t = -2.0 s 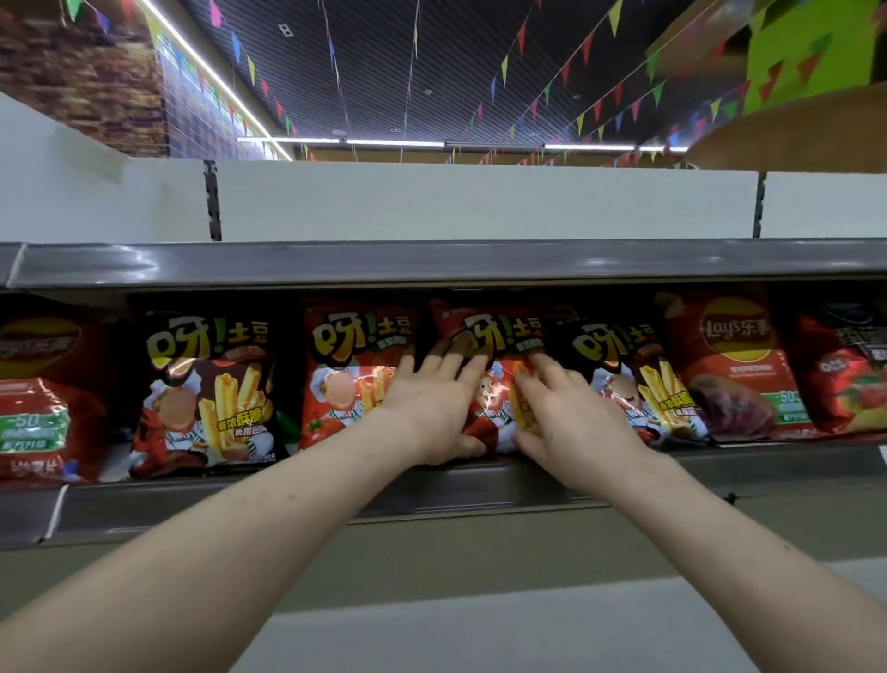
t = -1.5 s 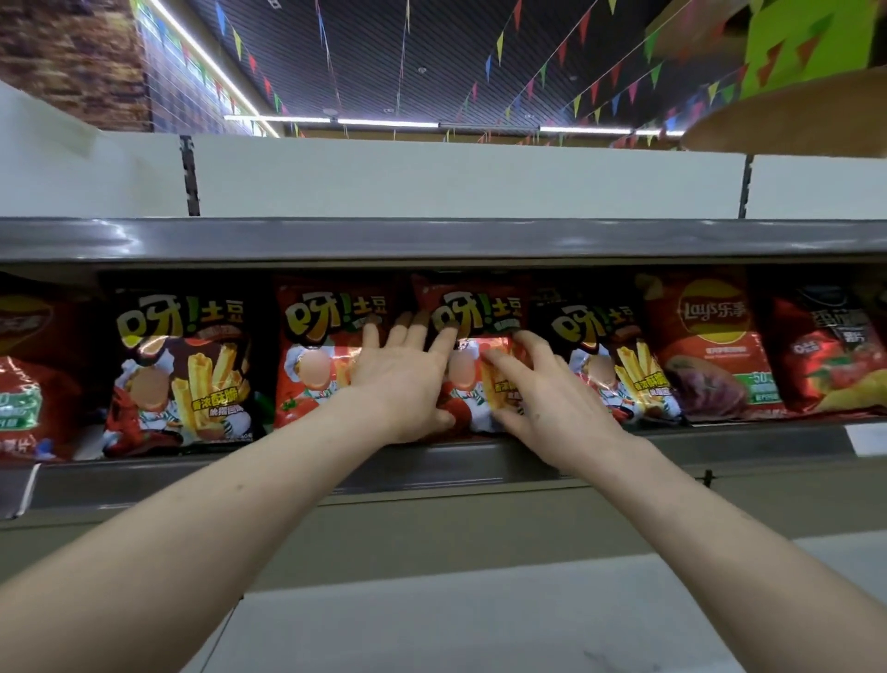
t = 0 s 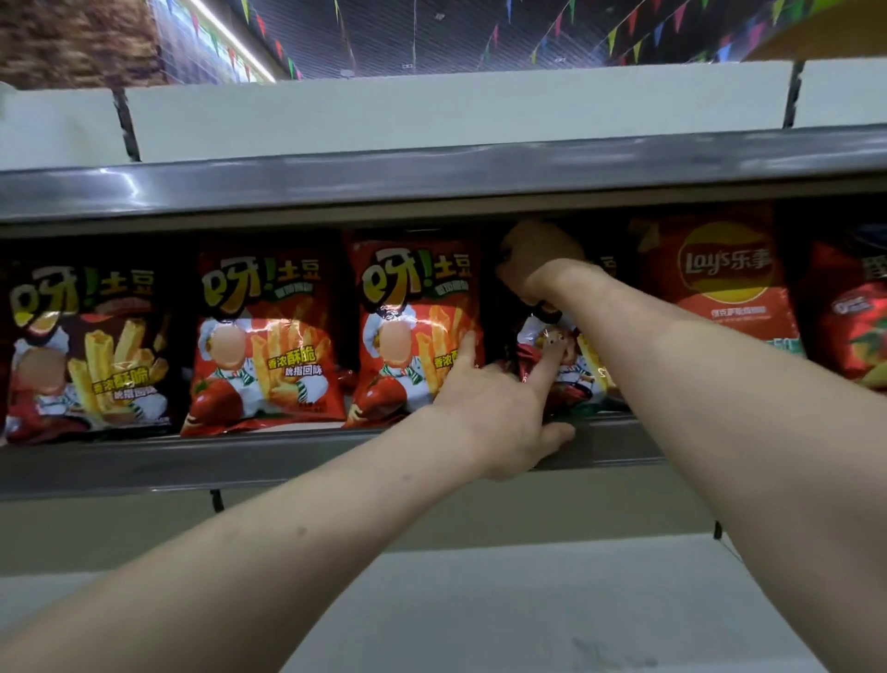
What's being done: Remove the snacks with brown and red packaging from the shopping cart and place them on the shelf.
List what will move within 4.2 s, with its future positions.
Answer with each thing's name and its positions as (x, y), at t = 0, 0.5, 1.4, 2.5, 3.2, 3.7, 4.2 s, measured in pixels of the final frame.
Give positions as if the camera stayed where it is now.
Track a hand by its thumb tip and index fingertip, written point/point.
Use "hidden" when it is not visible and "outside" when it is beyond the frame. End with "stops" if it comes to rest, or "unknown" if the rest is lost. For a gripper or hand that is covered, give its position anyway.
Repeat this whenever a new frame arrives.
red tomato chip bag: (852, 305) (852, 305) (852, 305) (852, 305) (863, 301) (842, 299) (831, 302)
left hand: (576, 413)/(565, 326) (568, 368)/(535, 277) (539, 379)/(535, 256) outside/(853, 251) outside/(872, 238) outside/(828, 265) (797, 293)/(727, 298)
right hand: (506, 265)/(503, 266) (576, 323)/(584, 275) (583, 374)/(581, 313) outside outside outside (846, 281)/(821, 261)

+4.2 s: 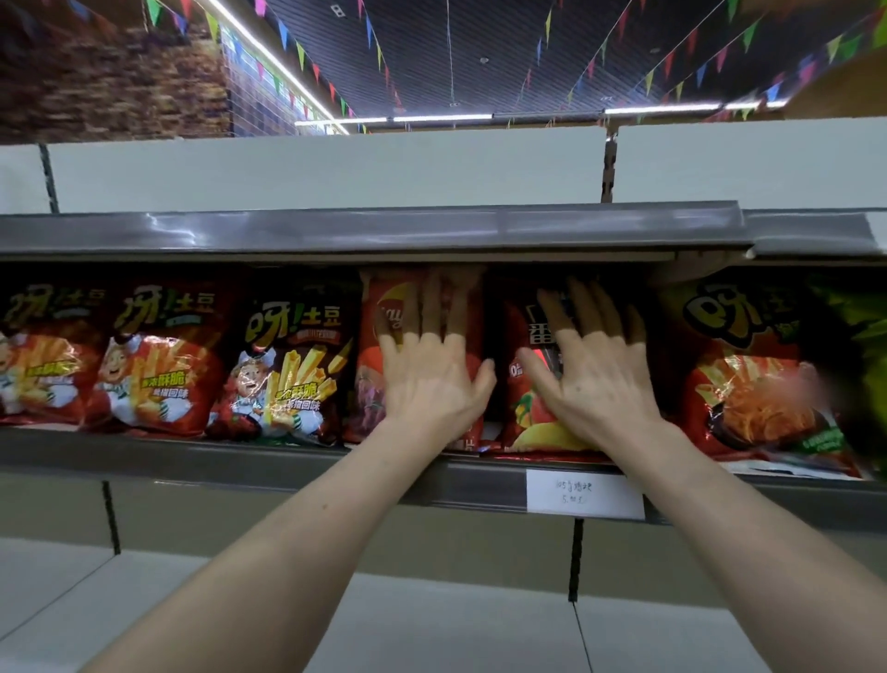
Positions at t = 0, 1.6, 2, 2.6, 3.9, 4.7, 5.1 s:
lime green cucumber chip bag: (862, 361) (862, 361) (862, 361) (862, 361) (862, 361) (862, 361) outside
left hand: (489, 353)/(447, 351) (594, 395)/(558, 341) (592, 390)/(560, 329) (470, 377)/(436, 330) (392, 459)/(373, 312) outside outside

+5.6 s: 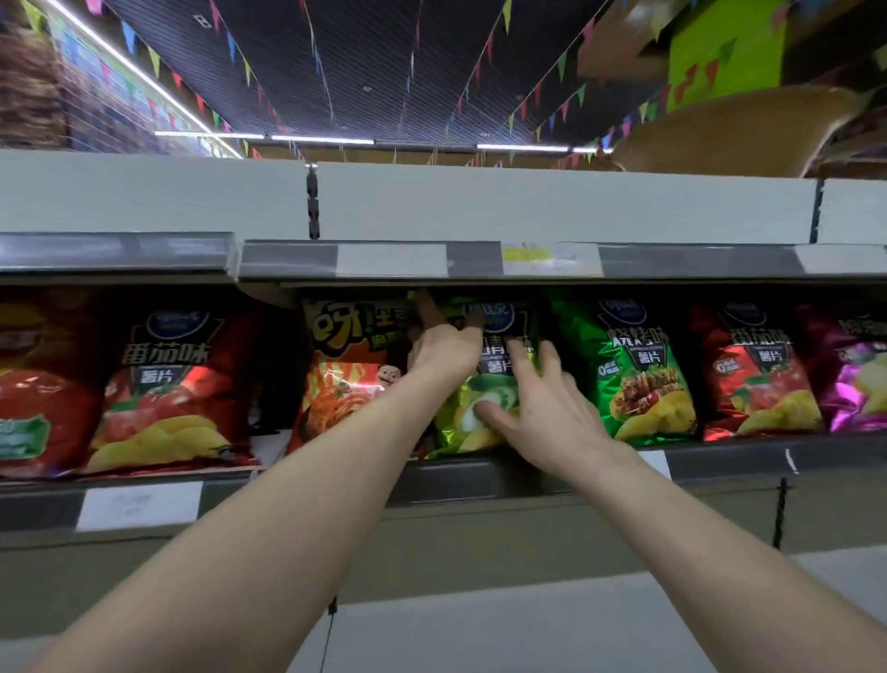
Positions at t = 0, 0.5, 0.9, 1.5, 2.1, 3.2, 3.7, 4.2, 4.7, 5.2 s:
lime green cucumber chip bag: (485, 377) (478, 379) (492, 375) (501, 375) (507, 374) (492, 371) stops
left hand: (476, 312)/(418, 291) (476, 310)/(443, 292) (374, 325)/(345, 313) (351, 336)/(321, 311) (487, 327)/(453, 293) (590, 340)/(561, 320) (601, 339)/(574, 305) (603, 330)/(575, 295) (469, 326)/(431, 309) (478, 330)/(431, 298)
right hand: (474, 398)/(509, 330) (496, 371)/(512, 338) (430, 367)/(427, 322) (367, 379)/(380, 336) (545, 347)/(546, 341) (631, 324)/(631, 337) (660, 297)/(655, 325) (659, 303)/(676, 298) (531, 336)/(531, 316) (502, 365)/(552, 334)

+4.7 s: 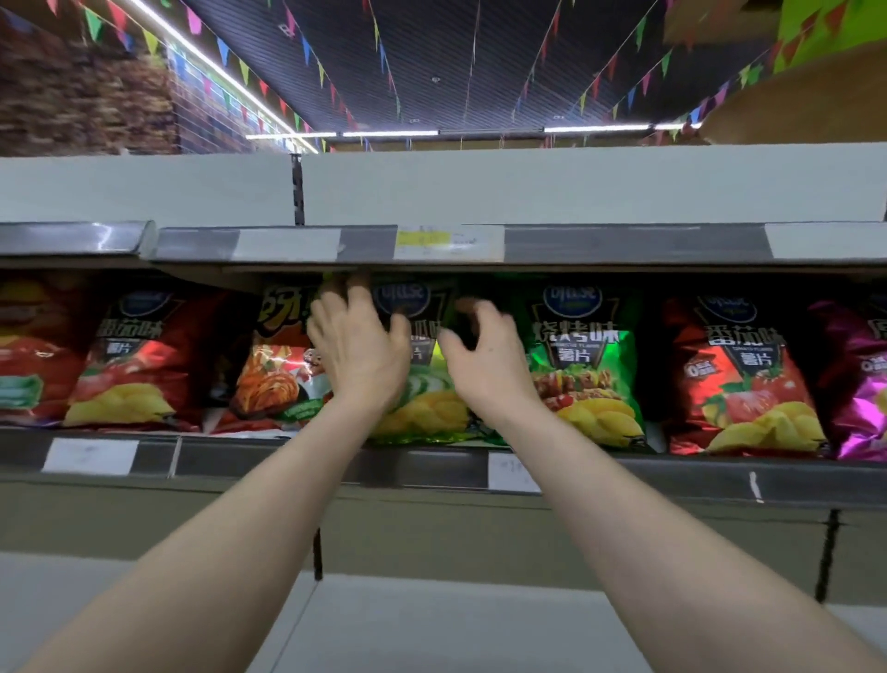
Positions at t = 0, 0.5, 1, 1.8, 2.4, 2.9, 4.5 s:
left hand: (391, 313)/(356, 294) (405, 317)/(366, 284) (490, 336)/(483, 287) (775, 411)/(773, 325) outside/(862, 321) (871, 335)/(767, 335) outside/(878, 352)
right hand: (443, 324)/(457, 303) (422, 353)/(492, 324) (513, 370)/(534, 320) (795, 418)/(785, 353) outside outside (863, 296)/(821, 320)

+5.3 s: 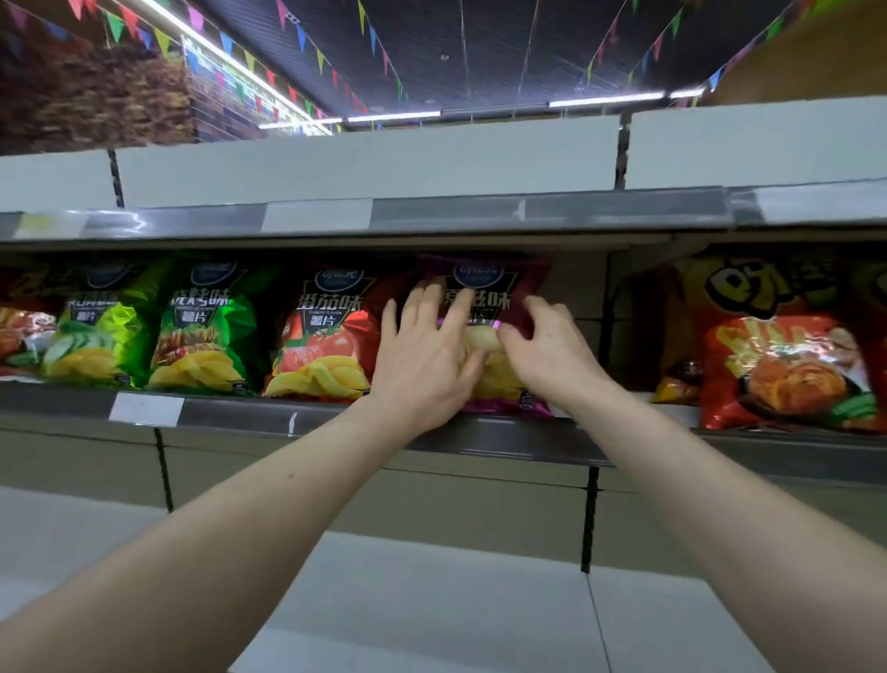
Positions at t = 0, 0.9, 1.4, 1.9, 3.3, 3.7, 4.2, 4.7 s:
orange-red potato snack bag: (776, 344) (776, 344) (800, 336) (772, 340) (764, 340) stops
left hand: (487, 342)/(463, 284) (794, 380)/(769, 268) (817, 349)/(715, 294) (779, 307)/(692, 318) outside outside outside outside
right hand: (502, 318)/(520, 292) (830, 380)/(816, 318) (861, 390)/(879, 332) (823, 332)/(832, 327) outside outside outside outside

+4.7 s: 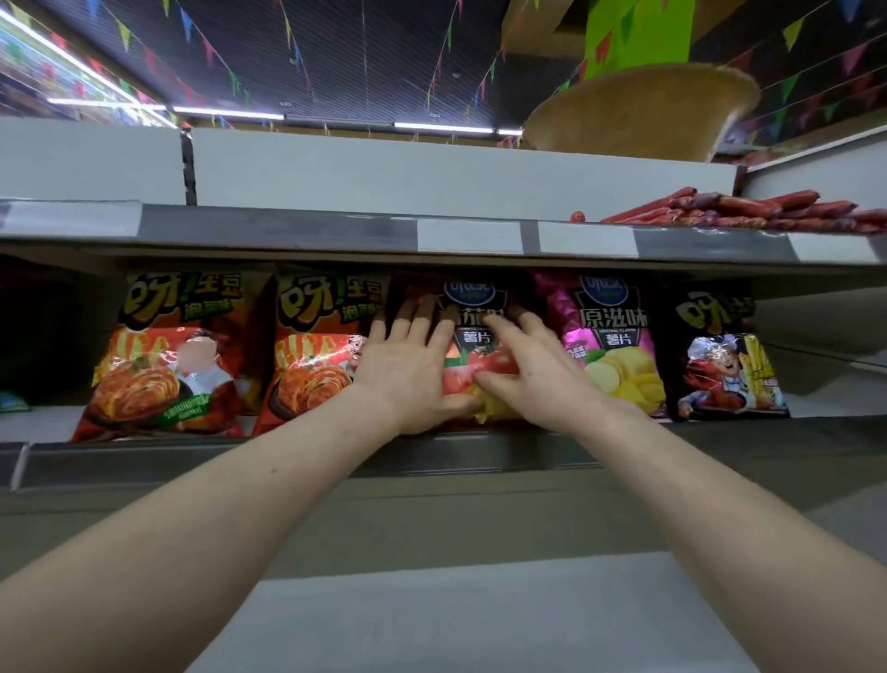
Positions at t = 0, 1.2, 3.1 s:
left hand: (485, 391)/(451, 304) (609, 383)/(593, 285) (766, 375)/(710, 323)
right hand: (474, 370)/(482, 307) (585, 359)/(591, 306) (691, 298)/(668, 311)

